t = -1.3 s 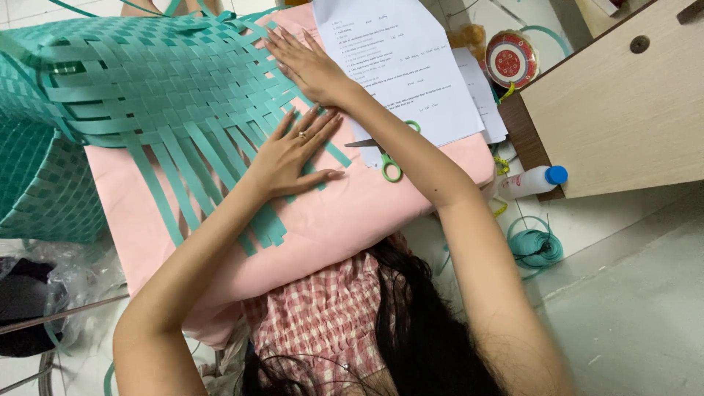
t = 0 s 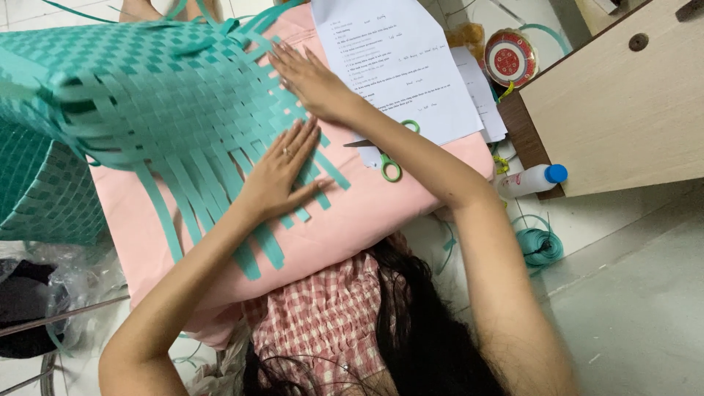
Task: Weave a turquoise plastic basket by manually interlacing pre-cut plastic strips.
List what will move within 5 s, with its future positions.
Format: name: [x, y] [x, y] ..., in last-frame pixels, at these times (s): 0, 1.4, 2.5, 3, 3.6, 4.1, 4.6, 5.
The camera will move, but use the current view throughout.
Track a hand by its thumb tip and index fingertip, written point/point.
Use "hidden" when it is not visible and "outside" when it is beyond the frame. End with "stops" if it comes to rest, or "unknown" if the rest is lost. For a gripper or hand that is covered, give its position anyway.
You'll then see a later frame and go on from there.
left hand: [326, 182]/[318, 127] [321, 183]/[314, 133] [320, 183]/[312, 134] [320, 180]/[313, 133] [320, 181]/[313, 132] [319, 180]/[311, 131] [320, 180]/[312, 130] [320, 180]/[312, 144]
right hand: [281, 83]/[268, 55] [287, 99]/[275, 70] [294, 119]/[281, 65] [288, 100]/[281, 54] [287, 105]/[266, 78] [282, 110]/[262, 81] [278, 99]/[262, 70] [248, 147]/[229, 86]

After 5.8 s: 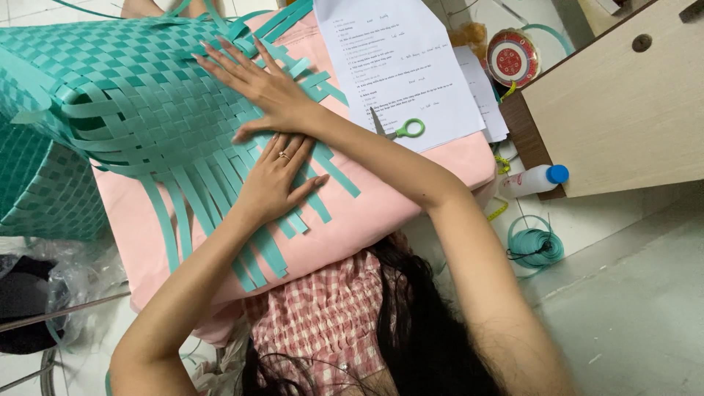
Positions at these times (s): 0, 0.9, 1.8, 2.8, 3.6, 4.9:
left hand: [323, 178]/[314, 134] [324, 180]/[314, 135] [324, 176]/[309, 147] unknown
right hand: [226, 144]/[203, 59] [268, 124]/[255, 83] [256, 157]/[233, 132] [261, 133]/[240, 99] stops

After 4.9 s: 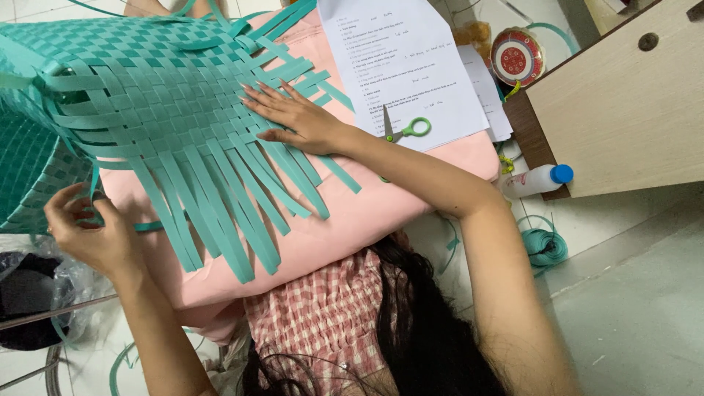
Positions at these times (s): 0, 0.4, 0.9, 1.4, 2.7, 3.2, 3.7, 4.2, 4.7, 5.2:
partly woven turquoise plastic basket: [160, 105] [160, 105] [161, 105] [159, 105] [151, 95] [151, 84] [154, 88] [138, 97] [138, 108] [143, 109]
left hand: [96, 208]/[82, 190] [117, 187]/[96, 183] [141, 185]/[123, 166] [21, 94]/[54, 122] [52, 89]/outside [12, 98]/outside [21, 96]/[11, 66] [33, 119]/[35, 71] [96, 164]/[83, 110] [137, 208]/[132, 153]

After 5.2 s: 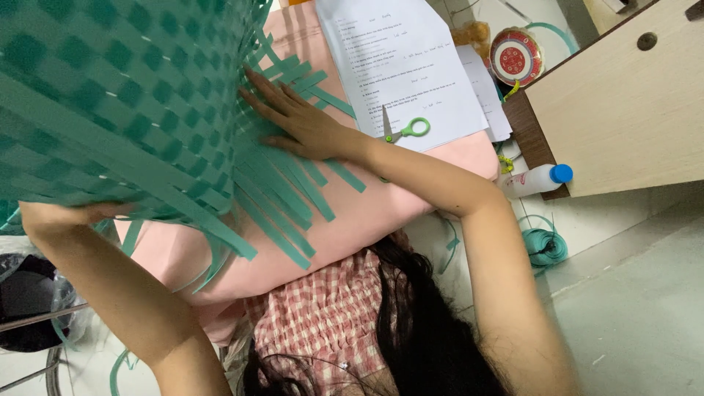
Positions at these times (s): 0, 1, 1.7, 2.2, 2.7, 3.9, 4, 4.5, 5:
partly woven turquoise plastic basket: [143, 110] [164, 108] [142, 105] [144, 97] [149, 94] [155, 101] stops
left hand: [137, 208]/[131, 154] [184, 214]/[162, 141] [102, 158]/[43, 134] [31, 117]/[22, 100] [20, 94]/outside [261, 129]/[235, 91] [262, 129]/[236, 92] [259, 130]/[233, 87] [268, 138]/[234, 86]
right hand: [260, 140]/[244, 93] [270, 140]/[255, 124] [260, 140]/[245, 91] [258, 143]/[242, 92] [259, 140]/[240, 94] [265, 132]/[246, 104] [265, 132]/[246, 104] [292, 99]/[278, 72] [296, 114]/[309, 104]

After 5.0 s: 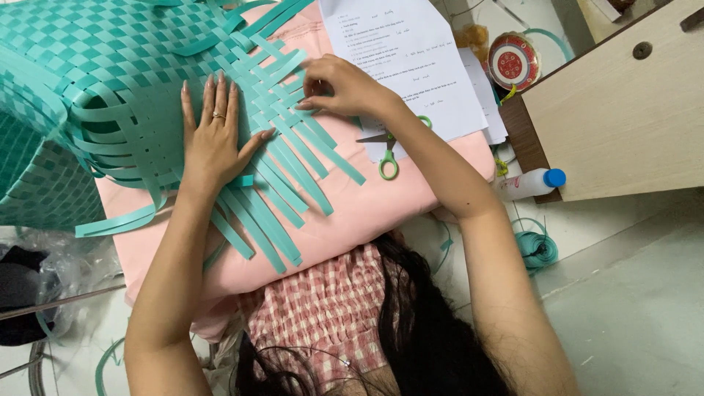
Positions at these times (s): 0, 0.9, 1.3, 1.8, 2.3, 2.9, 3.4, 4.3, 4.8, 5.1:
partly woven turquoise plastic basket: [152, 92] [154, 94] [154, 96] [140, 109] stops
left hand: [270, 133]/[236, 80] [278, 133]/[250, 83] [279, 135]/[251, 83] [260, 151]/[236, 100] [281, 135]/[248, 82] [282, 142]/[267, 91] [281, 144]/[267, 91] [282, 141]/[283, 101] stops
right hand: [299, 110]/[312, 101] [289, 87]/[307, 84] [289, 80]/[303, 76] [287, 106]/[299, 88] [288, 88]/[296, 77] [284, 73]/[299, 64] [285, 118]/[302, 100] [305, 85]/[302, 93] [299, 101]/[289, 90] [283, 106]/[292, 90]

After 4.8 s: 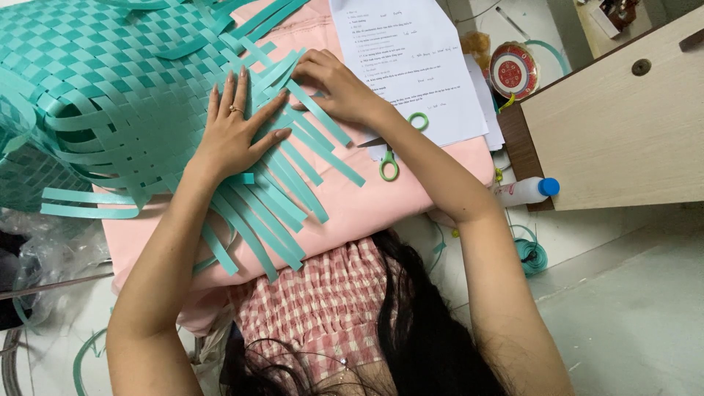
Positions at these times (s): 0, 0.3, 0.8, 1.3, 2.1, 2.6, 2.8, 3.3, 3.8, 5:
left hand: [283, 133]/[285, 91] [283, 133]/[284, 91] [284, 134]/[255, 73] [281, 133]/[256, 76] [265, 118]/[258, 76] [251, 113]/[252, 69] [250, 145]/[263, 105] [276, 179]/[275, 135] [279, 135]/[246, 72] [296, 125]/[277, 78]
right hand: [303, 95]/[294, 82] [287, 98]/[297, 82] [280, 95]/[298, 76] [276, 98]/[300, 76] [318, 67]/[308, 57] [292, 197]/[271, 152] [297, 204]/[276, 159] [296, 208]/[276, 163] [298, 205]/[279, 160] [293, 108]/[273, 79]

